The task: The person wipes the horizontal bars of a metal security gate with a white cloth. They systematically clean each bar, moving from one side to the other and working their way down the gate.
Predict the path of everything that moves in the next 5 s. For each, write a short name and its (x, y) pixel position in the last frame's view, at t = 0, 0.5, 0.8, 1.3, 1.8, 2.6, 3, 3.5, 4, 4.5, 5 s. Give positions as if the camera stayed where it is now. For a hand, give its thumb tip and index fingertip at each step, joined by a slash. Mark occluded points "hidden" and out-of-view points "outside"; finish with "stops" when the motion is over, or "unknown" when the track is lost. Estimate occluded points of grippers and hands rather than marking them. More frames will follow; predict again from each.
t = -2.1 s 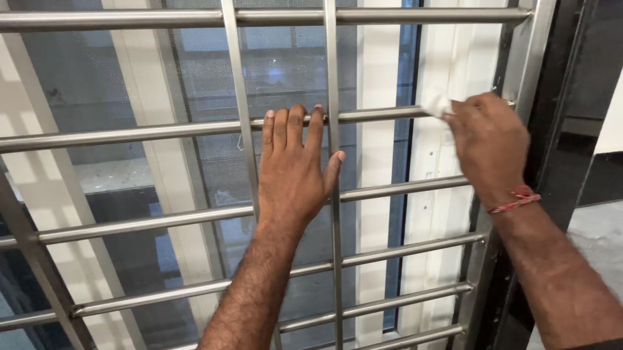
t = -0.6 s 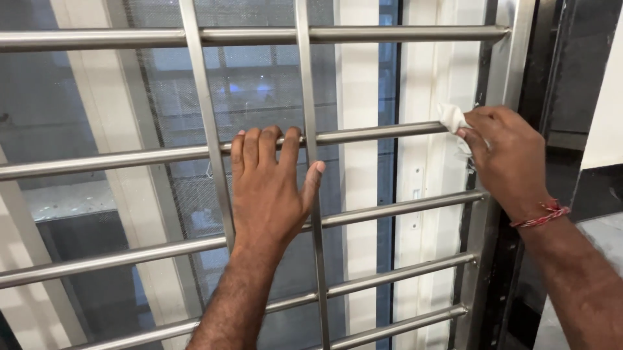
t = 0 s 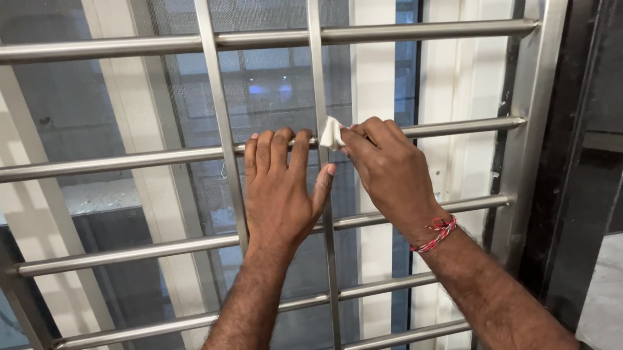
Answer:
small white cloth: (333, 134) (448, 125) (461, 124) (335, 131) (418, 119) (234, 137) (194, 148) (50, 142) (178, 144) (103, 242) (170, 233)
left hand: (333, 165)/(302, 134) (326, 171)/(306, 133) (326, 174)/(305, 133) (329, 176)/(298, 131) (261, 171)/(203, 124) (163, 184)/(140, 141) (91, 194)/(62, 146) (85, 195)/(44, 145) (94, 234)/(49, 174) (112, 261)/(106, 238) (114, 258)/(110, 238)
right hand: (344, 150)/(341, 132) (460, 138)/(466, 124) (469, 137)/(474, 122) (343, 151)/(340, 131) (430, 136)/(431, 120) (250, 154)/(244, 137) (222, 165)/(208, 148) (82, 167)/(68, 149) (194, 159)/(192, 142) (128, 259)/(121, 244) (199, 249)/(183, 231)

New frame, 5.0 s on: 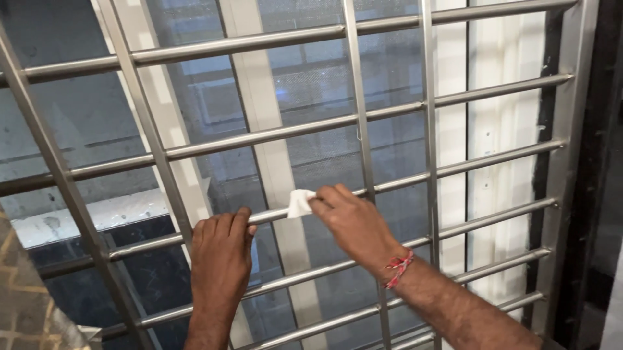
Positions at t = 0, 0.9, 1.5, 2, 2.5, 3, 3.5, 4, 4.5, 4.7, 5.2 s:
small white cloth: (301, 203) (322, 199) (395, 174) (378, 188) (444, 172) (522, 149) (540, 149) (450, 164) (516, 149) (554, 140) (506, 153)
left hand: (255, 228)/(246, 212) (318, 228)/(297, 198) (377, 211)/(357, 186) (377, 206)/(351, 181) (442, 192)/(418, 172) (446, 189)/(425, 170) (445, 185)/(424, 169) (448, 182)/(427, 165) (450, 184)/(428, 166) (448, 183)/(427, 164) (444, 181)/(425, 165)
right hand: (327, 215)/(311, 201) (350, 216)/(334, 200) (419, 191)/(406, 174) (401, 208)/(389, 188) (469, 188)/(453, 171) (541, 161)/(531, 150) (556, 160)/(548, 145) (470, 180)/(457, 164) (536, 160)/(528, 148) (572, 151)/(565, 138) (530, 164)/(520, 149)

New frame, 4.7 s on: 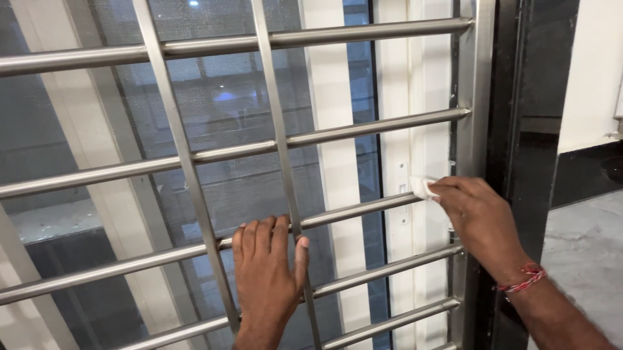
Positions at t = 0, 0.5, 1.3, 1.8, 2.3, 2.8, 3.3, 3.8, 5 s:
small white cloth: (422, 188) (373, 202) (348, 205) (431, 185) (324, 211) (333, 212) (432, 188) (344, 209) (388, 199)
left hand: (304, 240)/(283, 217) (302, 238)/(282, 217) (297, 236)/(279, 216) (294, 237)/(277, 216) (293, 239)/(275, 217) (294, 238)/(276, 217) (294, 238)/(275, 218) (293, 238)/(276, 217) (290, 252)/(270, 221)
right hand: (439, 201)/(432, 187) (396, 216)/(385, 199) (377, 218)/(358, 205) (446, 198)/(439, 183) (347, 224)/(337, 209) (362, 222)/(346, 210) (444, 202)/(439, 185) (361, 223)/(356, 206) (404, 212)/(401, 200)

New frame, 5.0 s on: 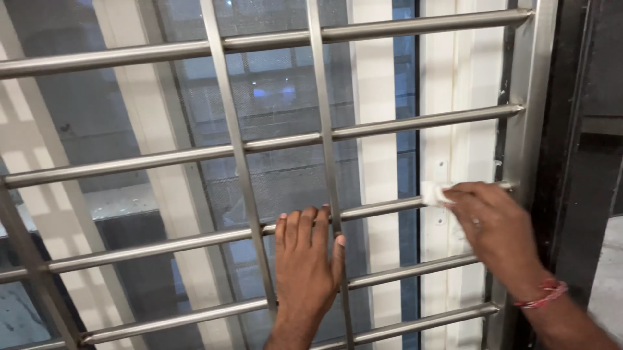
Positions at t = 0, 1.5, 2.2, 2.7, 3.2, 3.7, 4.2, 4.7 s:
small white cloth: (434, 194) (153, 251) (121, 259) (175, 310) (100, 338) (206, 313) (153, 343) (251, 305)
left hand: (340, 237)/(323, 208) (81, 282)/(74, 259) (97, 286)/(83, 256) (131, 344)/(126, 314) outside/(109, 324) (120, 349)/(116, 325) outside/(150, 321) (235, 336)/(226, 310)
right hand: (451, 208)/(448, 196) (183, 274)/(165, 246) (149, 280)/(131, 258) (197, 318)/(185, 304) outside/(109, 334) (235, 338)/(214, 311) outside/(162, 342) (274, 329)/(260, 303)

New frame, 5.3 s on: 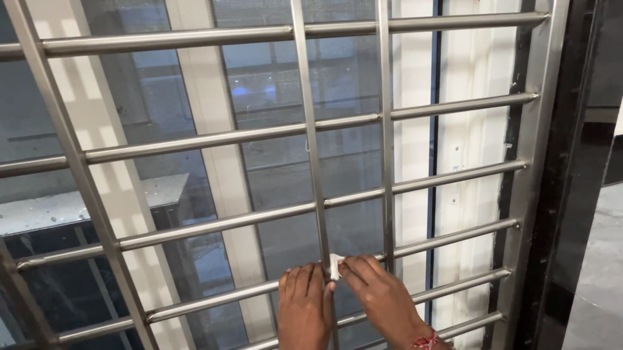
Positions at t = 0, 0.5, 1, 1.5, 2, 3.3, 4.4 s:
small white cloth: (336, 265) (403, 251) (466, 229) (467, 227) (402, 244) (434, 181) (428, 184)
left hand: (332, 284)/(317, 264) (398, 271)/(380, 245) (399, 256)/(381, 244) (399, 250)/(380, 242) (397, 254)/(380, 241) (424, 201)/(400, 174) (426, 206)/(401, 174)
right hand: (357, 285)/(343, 266) (427, 266)/(418, 250) (487, 244)/(476, 229) (495, 240)/(480, 227) (427, 258)/(409, 242) (463, 194)/(445, 177) (452, 197)/(437, 180)

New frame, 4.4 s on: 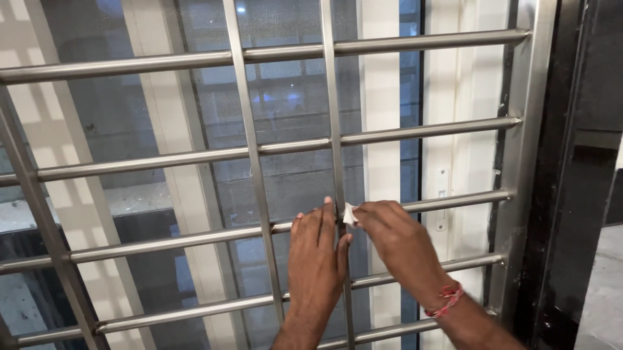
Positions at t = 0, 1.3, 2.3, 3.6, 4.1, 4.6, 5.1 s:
small white cloth: (349, 215) (455, 123) (248, 137) (59, 216) (216, 230) (139, 243) (181, 303)
left hand: (350, 237)/(326, 202) (346, 183)/(324, 144) (236, 241)/(211, 208) (132, 264)/(113, 239) (131, 255)/(122, 238) (133, 258)/(125, 234) (149, 322)/(143, 294)
right hand: (373, 230)/(357, 211) (465, 133)/(464, 119) (259, 153)/(252, 141) (97, 221)/(79, 211) (244, 237)/(227, 223) (168, 251)/(160, 237) (211, 314)/(196, 295)

